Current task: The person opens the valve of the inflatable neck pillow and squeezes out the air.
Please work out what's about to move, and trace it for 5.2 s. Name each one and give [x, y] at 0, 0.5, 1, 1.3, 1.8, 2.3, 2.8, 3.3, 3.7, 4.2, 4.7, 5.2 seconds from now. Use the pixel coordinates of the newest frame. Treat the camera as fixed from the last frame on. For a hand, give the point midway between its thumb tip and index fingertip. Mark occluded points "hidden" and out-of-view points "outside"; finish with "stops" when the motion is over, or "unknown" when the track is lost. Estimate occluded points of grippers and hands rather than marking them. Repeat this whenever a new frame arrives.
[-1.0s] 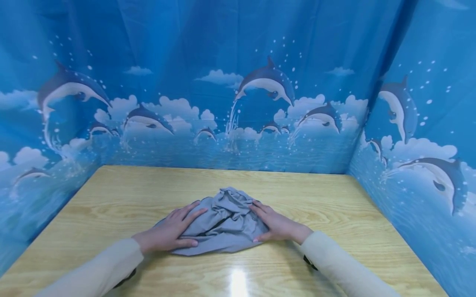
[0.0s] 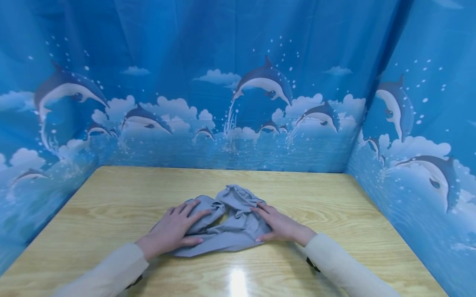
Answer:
left hand: [208, 225] [205, 214] [201, 208] [200, 207] [204, 223] stops
right hand: [252, 224] [256, 223] [260, 223] [262, 222] [262, 221] [263, 221] [263, 218] [260, 200] [258, 196] [262, 196] [270, 195] [272, 197]

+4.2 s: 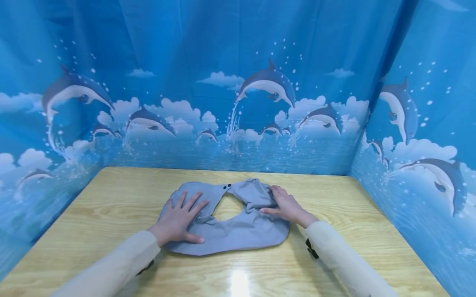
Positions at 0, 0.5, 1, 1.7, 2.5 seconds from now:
right hand: [264, 197] [273, 197] [274, 199] [259, 219] [261, 218]

